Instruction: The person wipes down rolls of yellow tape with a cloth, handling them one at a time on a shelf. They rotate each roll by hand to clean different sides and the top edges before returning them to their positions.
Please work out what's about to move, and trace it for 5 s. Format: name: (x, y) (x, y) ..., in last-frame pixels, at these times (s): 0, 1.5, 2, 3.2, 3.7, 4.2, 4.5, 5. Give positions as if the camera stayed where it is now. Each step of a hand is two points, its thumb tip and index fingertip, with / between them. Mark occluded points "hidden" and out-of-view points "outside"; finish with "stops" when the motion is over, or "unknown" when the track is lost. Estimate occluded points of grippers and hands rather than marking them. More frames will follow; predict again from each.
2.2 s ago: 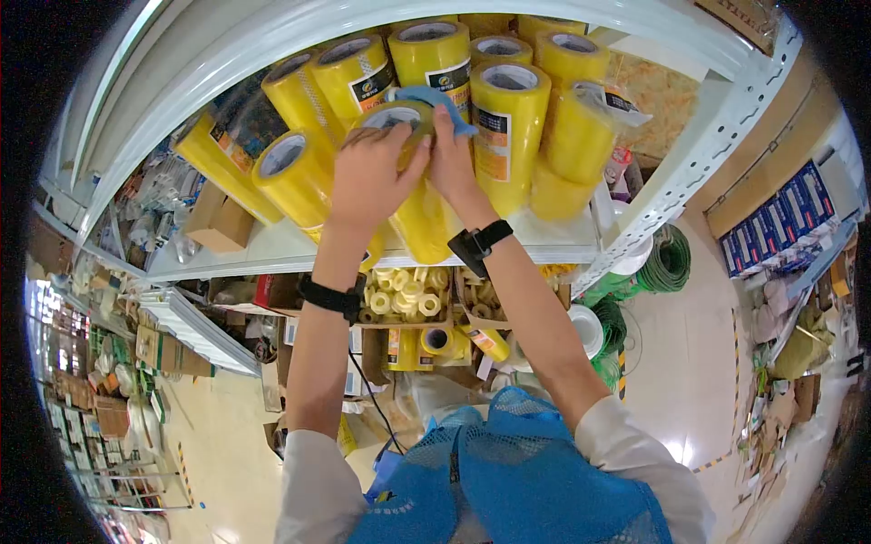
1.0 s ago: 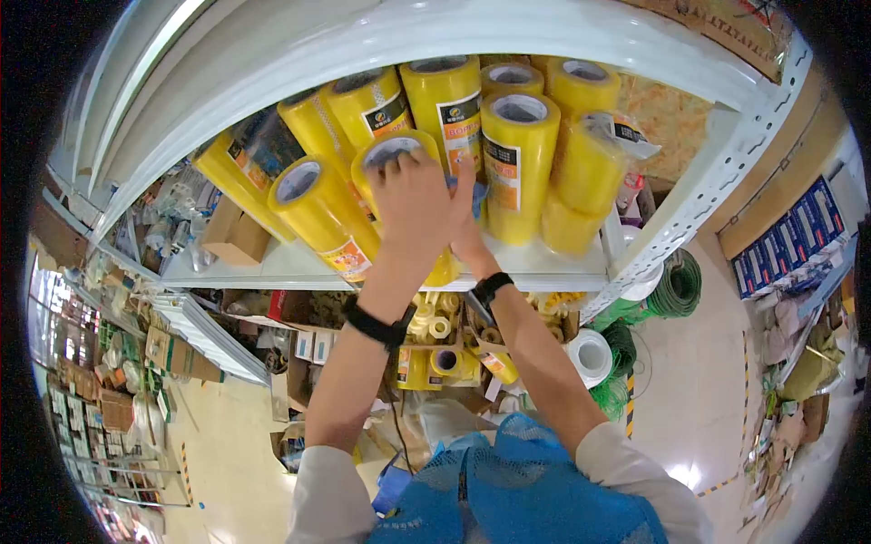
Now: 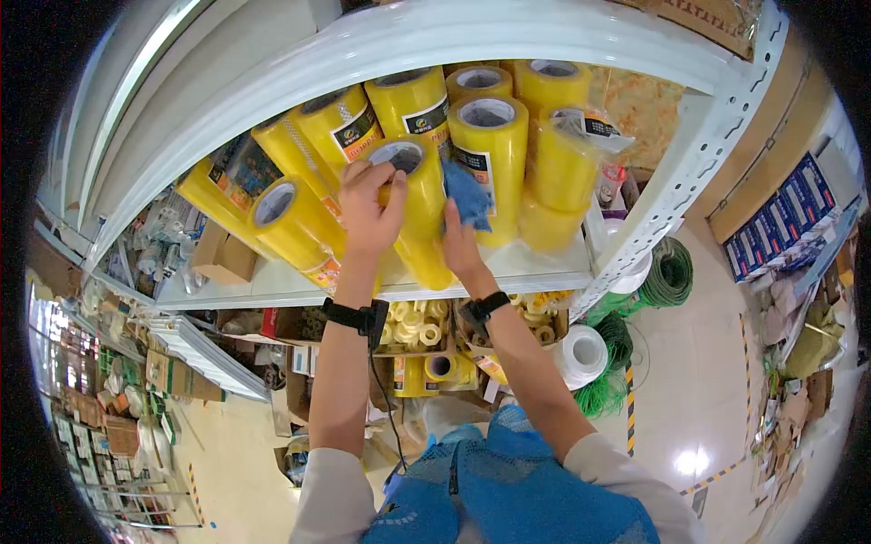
tall stack of yellow tape rolls: (416, 215) (426, 226) (427, 226) (413, 231) (411, 238) stops
blue cloth: (468, 194) (474, 210) (484, 261) (468, 245) (470, 253) (448, 171) (483, 261) (448, 193)
left hand: (401, 175)/(392, 181) (428, 179)/(412, 185) (426, 177)/(413, 183) (444, 205)/(418, 184) (439, 205)/(423, 183) (418, 217)/(408, 196) (438, 211)/(424, 191) (399, 196)/(393, 195)
right hand: (440, 216)/(437, 207) (462, 210)/(452, 195) (468, 265)/(465, 259) (452, 237)/(442, 239) (461, 225)/(453, 218) (443, 177)/(444, 154) (463, 258)/(463, 248) (437, 184)/(431, 171)

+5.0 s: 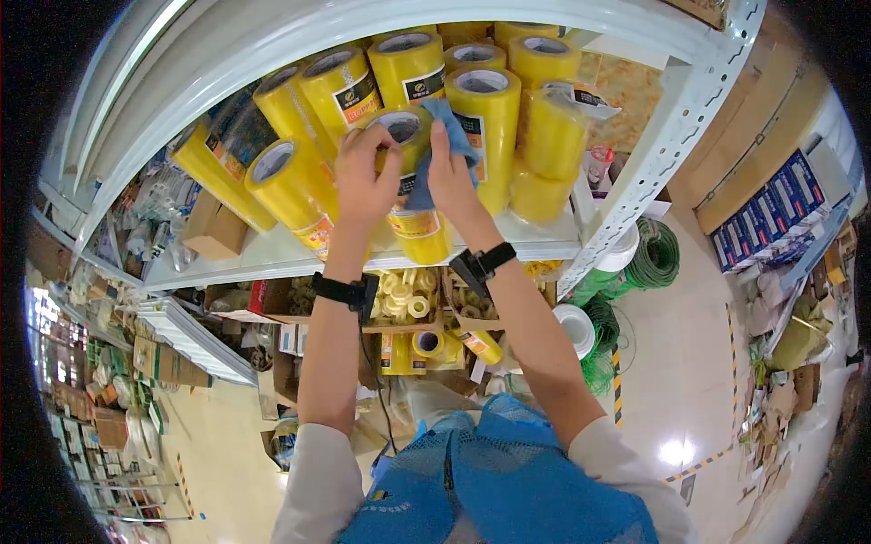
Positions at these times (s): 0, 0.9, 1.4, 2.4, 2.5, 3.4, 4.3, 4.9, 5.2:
tall stack of yellow tape rolls: (412, 189) (403, 191) (405, 187) (399, 190) (399, 189) (396, 184) (382, 182) (397, 179) (398, 173)
blue cloth: (444, 150) (442, 170) (461, 230) (444, 229) (435, 211) (451, 236) (438, 230) (434, 155) (443, 202)
left hand: (397, 149)/(392, 148) (390, 149)/(385, 154) (421, 142)/(408, 138) (388, 160)/(379, 156) (386, 158)/(376, 154) (388, 157)/(376, 152) (420, 158)/(398, 145) (391, 147)/(383, 145) (406, 138)/(395, 139)
right hand: (434, 138)/(428, 130) (428, 161)/(424, 155) (443, 220)/(443, 239) (429, 253)/(423, 201) (418, 239)/(417, 174) (423, 275)/(426, 217) (416, 256)/(418, 198) (395, 194)/(423, 128) (422, 214)/(428, 172)

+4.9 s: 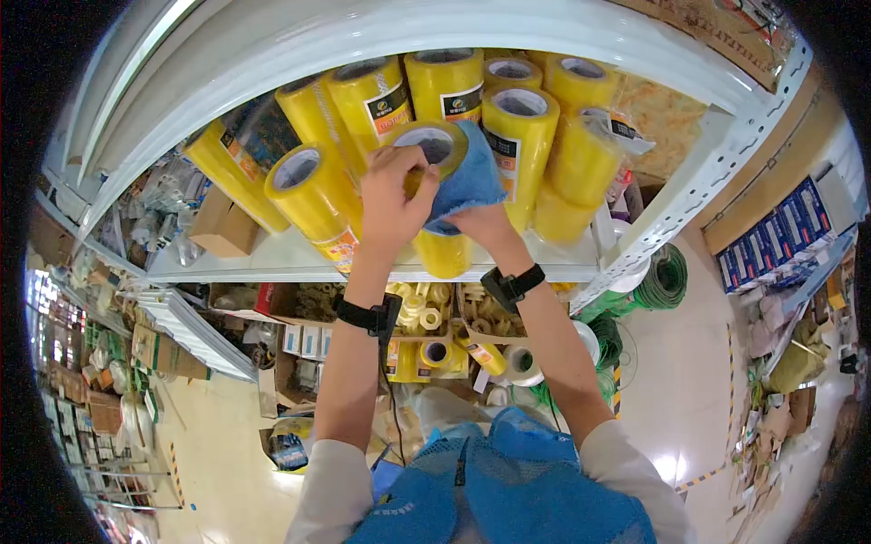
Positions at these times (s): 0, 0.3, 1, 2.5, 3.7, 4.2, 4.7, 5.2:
tall stack of yellow tape rolls: (434, 203) (436, 196) (440, 196) (437, 198) (445, 207) (447, 211) (450, 214) (453, 208)
blue cloth: (470, 177) (470, 222) (491, 176) (482, 259) (490, 265) (475, 184) (484, 262) (469, 176)
left hand: (430, 168)/(421, 165) (448, 161)/(435, 160) (471, 173)/(451, 154) (463, 174)/(448, 160) (486, 197)/(460, 171) (437, 186)/(432, 173) (486, 195)/(455, 161) (435, 173)/(432, 172)
right hand: (427, 214)/(459, 147) (448, 233)/(456, 190) (435, 195)/(460, 148) (450, 266)/(463, 228) (456, 279)/(477, 233) (439, 210)/(455, 157) (455, 269)/(471, 229) (433, 191)/(447, 144)

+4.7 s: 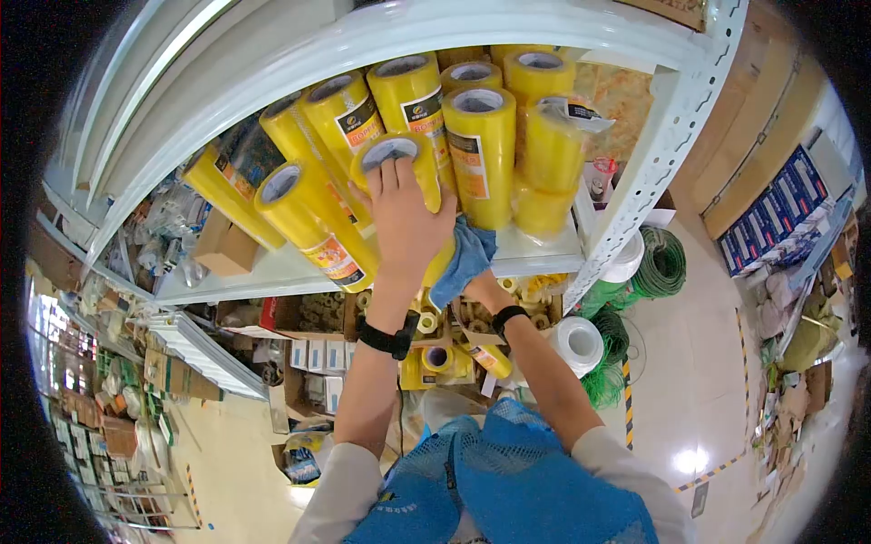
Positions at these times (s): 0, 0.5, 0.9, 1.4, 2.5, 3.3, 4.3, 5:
blue cloth: (465, 258) (435, 175) (464, 256) (443, 209) (439, 199) (460, 256) (460, 254) (435, 190)
left hand: (445, 188)/(412, 160) (395, 173)/(393, 173) (390, 173)/(391, 173) (381, 174)/(383, 173) (394, 168)/(397, 166) (402, 183)/(393, 174) (387, 178)/(385, 172) (402, 185)/(393, 164)
right hand: (438, 268)/(450, 228) (402, 192)/(412, 148) (435, 270)/(431, 236) (412, 212)/(425, 163) (397, 215)/(414, 154) (436, 273)/(441, 237) (438, 262)/(439, 235) (407, 200)/(411, 156)

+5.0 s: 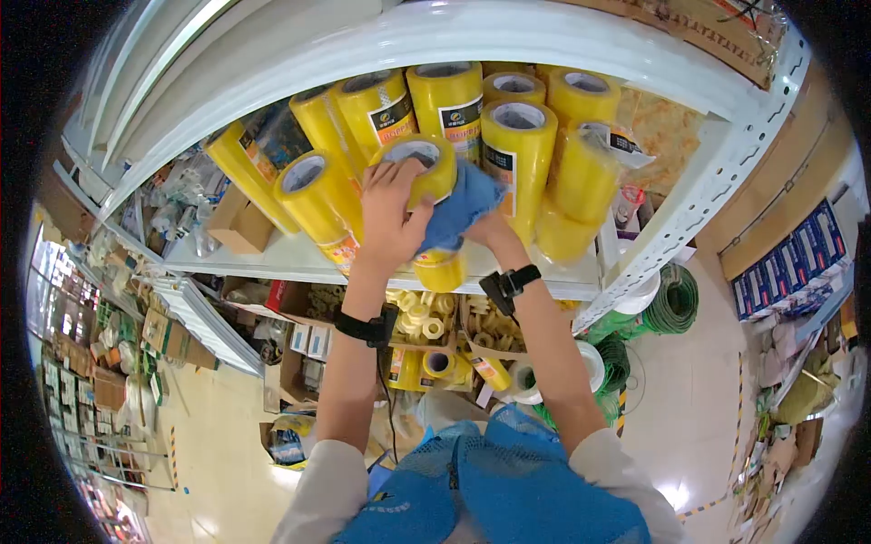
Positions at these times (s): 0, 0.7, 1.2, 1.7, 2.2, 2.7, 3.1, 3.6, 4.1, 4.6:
tall stack of yellow tape rolls: (427, 214) (427, 218) (426, 217) (423, 223) (418, 220) (420, 223) (416, 223) (414, 222) (401, 224) (416, 219)
blue cloth: (463, 203) (455, 214) (469, 271) (467, 192) (463, 263) (447, 200) (465, 267) (467, 206) (466, 267) (463, 194)
left hand: (431, 197)/(423, 173) (408, 193)/(404, 181) (405, 183)/(400, 183) (434, 190)/(424, 178) (406, 187)/(404, 184) (397, 188)/(394, 190) (396, 181)/(398, 184) (443, 200)/(415, 179) (429, 208)/(403, 184) (418, 192)/(412, 175)
right hand: (433, 208)/(443, 164) (425, 211)/(455, 158) (441, 283)/(455, 239) (424, 208)/(447, 151) (451, 262)/(449, 226) (415, 199)/(434, 143) (448, 275)/(449, 237) (424, 217)/(451, 159) (439, 276)/(444, 241) (421, 213)/(446, 152)

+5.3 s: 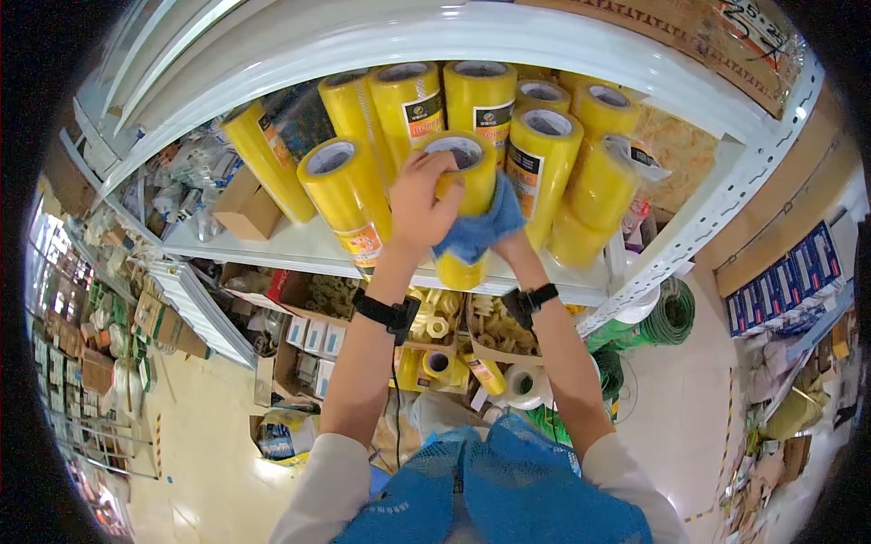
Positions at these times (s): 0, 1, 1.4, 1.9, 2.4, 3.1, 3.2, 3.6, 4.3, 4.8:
blue cloth: (487, 224) (493, 184) (494, 258) (501, 218) (501, 190) (472, 222) (475, 189) (459, 231) (476, 272) (498, 186)
left hand: (459, 182)/(451, 173) (443, 174)/(441, 172) (446, 176)/(444, 172) (503, 183)/(481, 165) (479, 193)/(469, 170) (439, 185)/(433, 186) (439, 186)/(432, 183) (433, 178)/(432, 179) (472, 167)/(461, 166) (459, 173)/(453, 173)
right hand: (457, 214)/(484, 168) (463, 191)/(490, 137) (468, 262)/(480, 229) (458, 233)/(488, 178) (447, 218)/(467, 165) (447, 238)/(467, 177) (446, 209)/(451, 157) (453, 229)/(455, 214) (451, 288)/(469, 244) (444, 209)/(469, 152)

